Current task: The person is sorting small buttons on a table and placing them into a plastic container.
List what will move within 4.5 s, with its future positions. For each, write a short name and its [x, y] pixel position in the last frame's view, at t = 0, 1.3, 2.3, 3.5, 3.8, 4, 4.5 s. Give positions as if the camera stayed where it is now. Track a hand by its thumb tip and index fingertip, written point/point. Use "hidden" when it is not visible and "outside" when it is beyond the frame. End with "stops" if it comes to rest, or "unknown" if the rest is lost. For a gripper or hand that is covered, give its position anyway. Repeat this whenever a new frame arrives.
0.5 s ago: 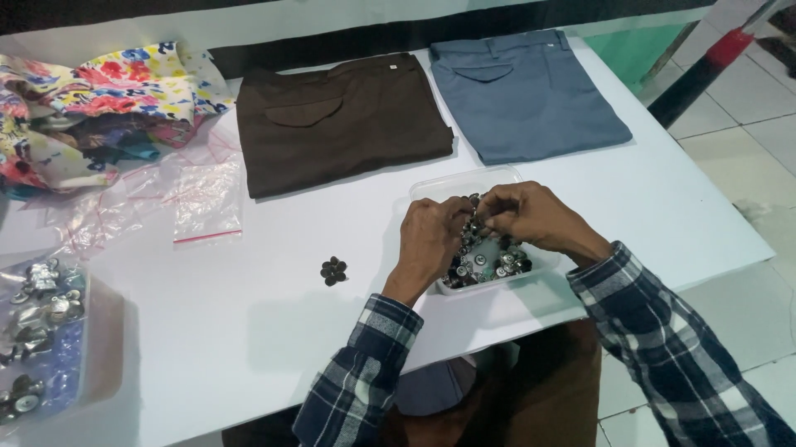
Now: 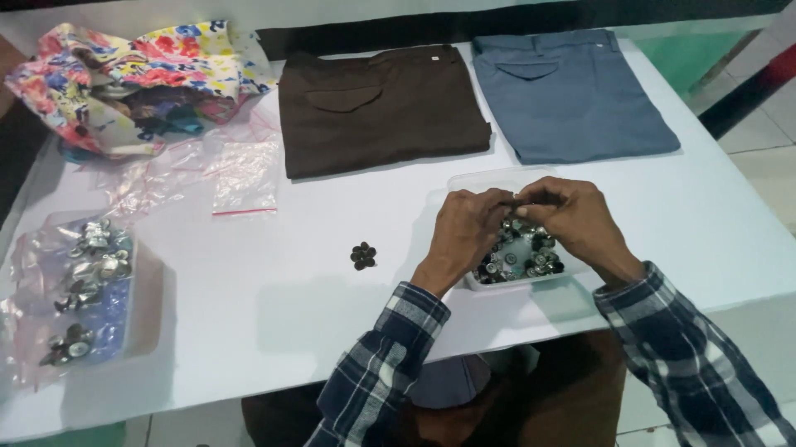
small dark brown button: [514, 202] [363, 275] [363, 272] [362, 273] [361, 271] [361, 271] hidden
left hand: [505, 208]/[514, 199] [354, 283]/[347, 266] [357, 280]/[344, 263] [355, 280]/[344, 263] [356, 280]/[345, 264] [355, 278]/[342, 263] [314, 258]/[306, 249]
right hand: [518, 213]/[514, 198] [378, 277]/[377, 258] [378, 276]/[378, 250] [376, 277]/[378, 249] [378, 275]/[378, 249] [372, 271]/[378, 247] [345, 255]/[360, 233]

